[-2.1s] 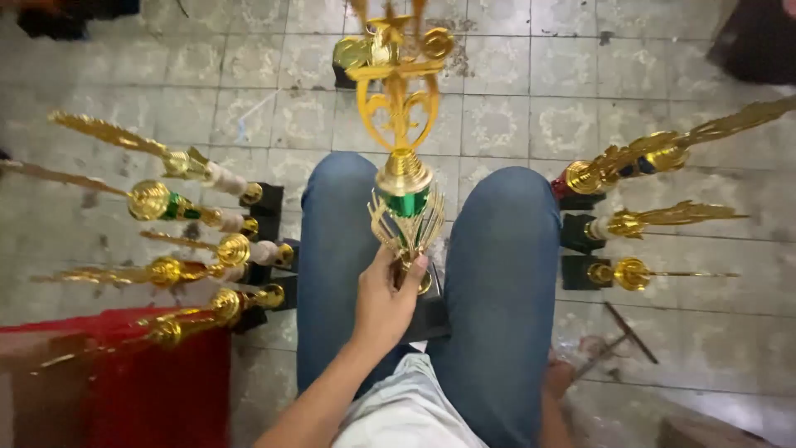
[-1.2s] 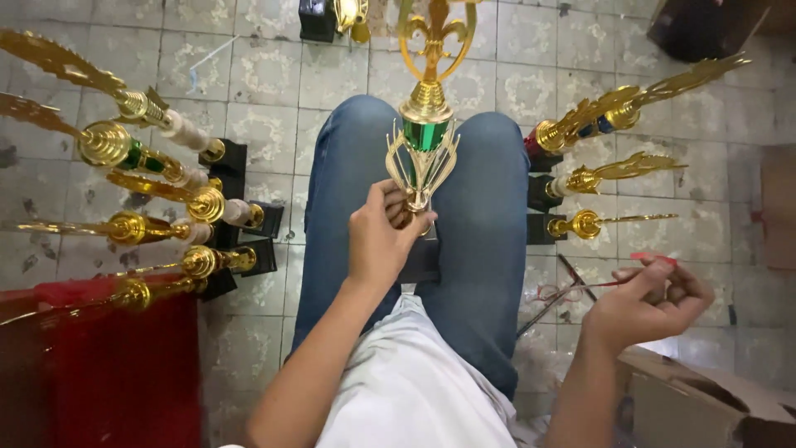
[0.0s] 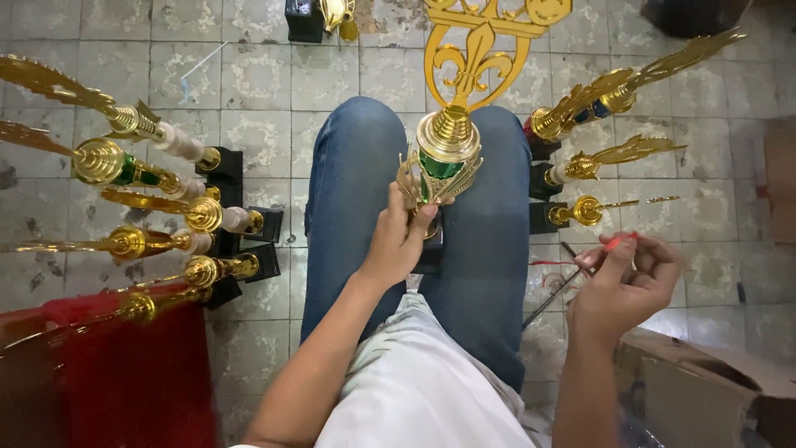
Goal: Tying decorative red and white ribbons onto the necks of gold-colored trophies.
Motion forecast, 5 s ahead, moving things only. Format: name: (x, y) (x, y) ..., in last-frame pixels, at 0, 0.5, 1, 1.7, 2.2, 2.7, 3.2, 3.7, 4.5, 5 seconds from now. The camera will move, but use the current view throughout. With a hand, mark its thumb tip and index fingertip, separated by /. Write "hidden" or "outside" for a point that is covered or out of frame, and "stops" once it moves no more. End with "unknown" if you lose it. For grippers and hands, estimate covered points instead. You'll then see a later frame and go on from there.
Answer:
red and white ribbons: (599, 251) (591, 252) (587, 249) (604, 245) (411, 281) (398, 262) (379, 256) (380, 257) (365, 257) (370, 257)
left hand: (430, 208)/(424, 185) (408, 154)/(454, 180) (412, 166)/(446, 182) (367, 189)/(374, 135) (429, 292)/(431, 287) (352, 245)/(357, 245) (334, 242)/(341, 239) (316, 234)/(330, 228) (284, 232)/(291, 225) (275, 231)/(284, 219)
right hand: (625, 235)/(640, 241) (609, 241)/(622, 240) (604, 237)/(616, 240) (620, 241)/(640, 241) (438, 314)/(453, 257) (471, 302)/(466, 294) (452, 299)/(455, 289) (456, 293)/(455, 282) (450, 299)/(448, 284) (453, 282)/(446, 270)

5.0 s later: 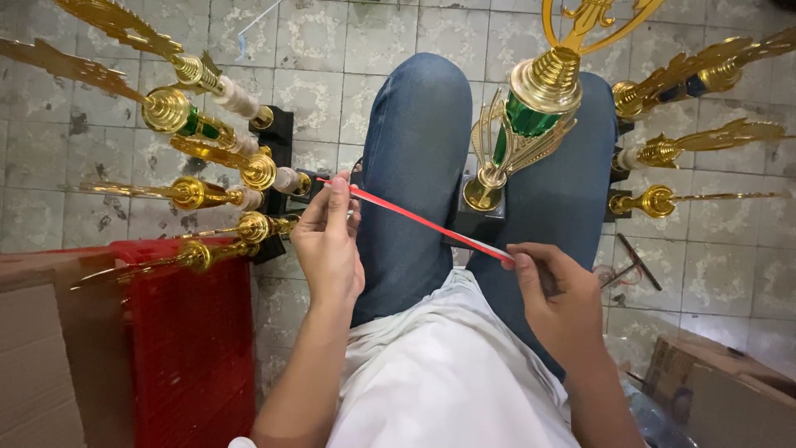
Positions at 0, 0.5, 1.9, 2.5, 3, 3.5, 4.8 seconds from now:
red and white ribbons: (433, 227) (425, 225) (413, 225) (450, 219) (454, 221) (455, 224) (467, 228)
left hand: (338, 187)/(347, 176) (336, 184)/(342, 172) (310, 181)/(313, 173) (297, 165)/(298, 154) (284, 163)/(285, 149) (285, 163)/(285, 150) (277, 161)/(281, 152)
right hand: (520, 264)/(513, 251) (498, 267)/(497, 256) (497, 268)/(494, 264) (585, 283)/(580, 280) (578, 278)/(573, 270) (580, 276)/(572, 270) (606, 295)/(609, 289)

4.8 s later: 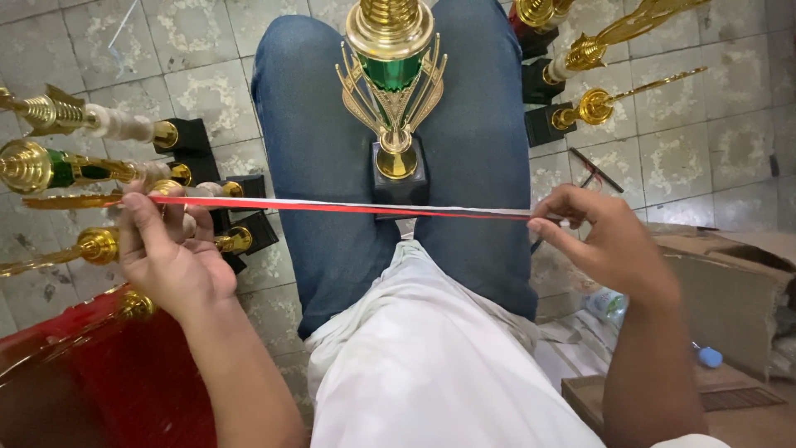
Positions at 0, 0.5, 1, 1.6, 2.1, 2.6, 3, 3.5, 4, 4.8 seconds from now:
red and white ribbons: (367, 208) (359, 207) (328, 222) (322, 219) (318, 222) (327, 217) (339, 215) (346, 212) (344, 209) (368, 207)
left hand: (127, 200)/(135, 187) (138, 203)/(139, 189) (79, 237)/(82, 216) (72, 238)/(73, 213) (69, 239)/(71, 214) (73, 233)/(75, 210) (68, 231)/(68, 212) (61, 233)/(65, 213) (82, 220)/(89, 203) (94, 215)/(100, 201)
right hand: (535, 231)/(536, 224) (594, 222)/(593, 206) (427, 227)/(424, 218) (443, 221)/(440, 222) (444, 220)/(444, 220) (477, 221)/(475, 216) (496, 216)/(498, 205) (511, 201)/(508, 193) (521, 203)/(522, 191) (610, 190)/(611, 187)

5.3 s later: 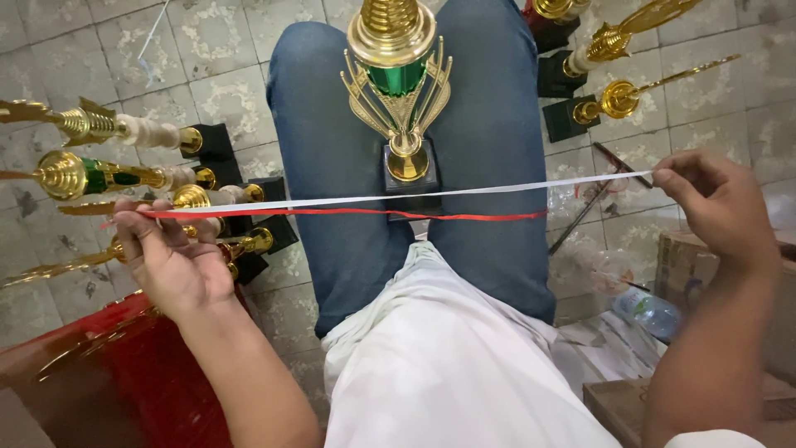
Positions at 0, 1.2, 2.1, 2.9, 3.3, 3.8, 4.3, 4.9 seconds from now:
red and white ribbons: (379, 207) (381, 206) (394, 208) (317, 210) (402, 226) (413, 226) (413, 228) (391, 222)
left hand: (121, 222)/(123, 207) (128, 211)/(138, 202) (119, 210)/(122, 200) (176, 226)/(196, 229) (230, 248)/(221, 242) (225, 237)/(214, 222) (234, 238)/(214, 222) (194, 242)/(177, 239)
right hand: (662, 181)/(660, 177) (676, 174)/(691, 152) (591, 182)/(593, 167) (432, 179)/(419, 160) (250, 264)/(239, 241) (255, 249)/(243, 241) (248, 246)/(247, 235) (272, 277)/(272, 268)

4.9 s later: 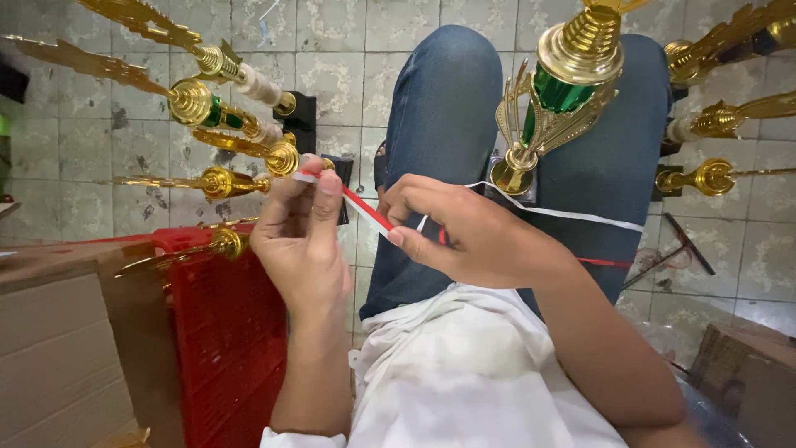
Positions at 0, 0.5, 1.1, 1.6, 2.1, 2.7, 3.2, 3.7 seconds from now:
red and white ribbons: (535, 221) (417, 214) (408, 237) (420, 232) (410, 226) (405, 230) (417, 236) (419, 221)
left hand: (333, 187)/(319, 180) (255, 200)/(234, 181) (194, 192)/(172, 176) (194, 194)/(172, 181) (157, 196)/(143, 183) (157, 191)/(148, 181) (169, 184)/(157, 171) (174, 180)/(160, 171)
right hand: (399, 241)/(400, 233) (398, 230)/(393, 222) (437, 261)/(441, 255) (524, 267)/(515, 263) (535, 250)/(527, 255) (549, 269)/(544, 273) (605, 294)/(598, 296) (615, 285)/(607, 261)

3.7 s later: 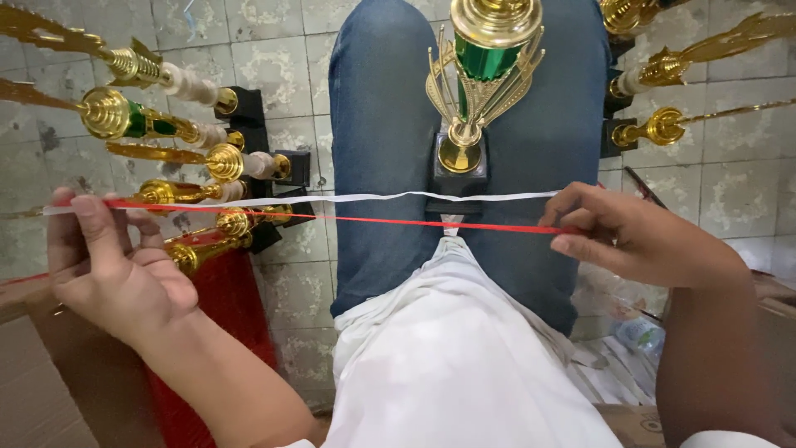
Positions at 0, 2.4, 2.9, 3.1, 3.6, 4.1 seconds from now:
red and white ribbons: (354, 214) (368, 207) (368, 214) (363, 203) (334, 208) (345, 242)
right hand: (560, 251)/(550, 229) (633, 198)/(640, 198) (607, 230)/(622, 220) (573, 229)/(590, 224) (585, 211)/(616, 213) (659, 242)/(669, 210)

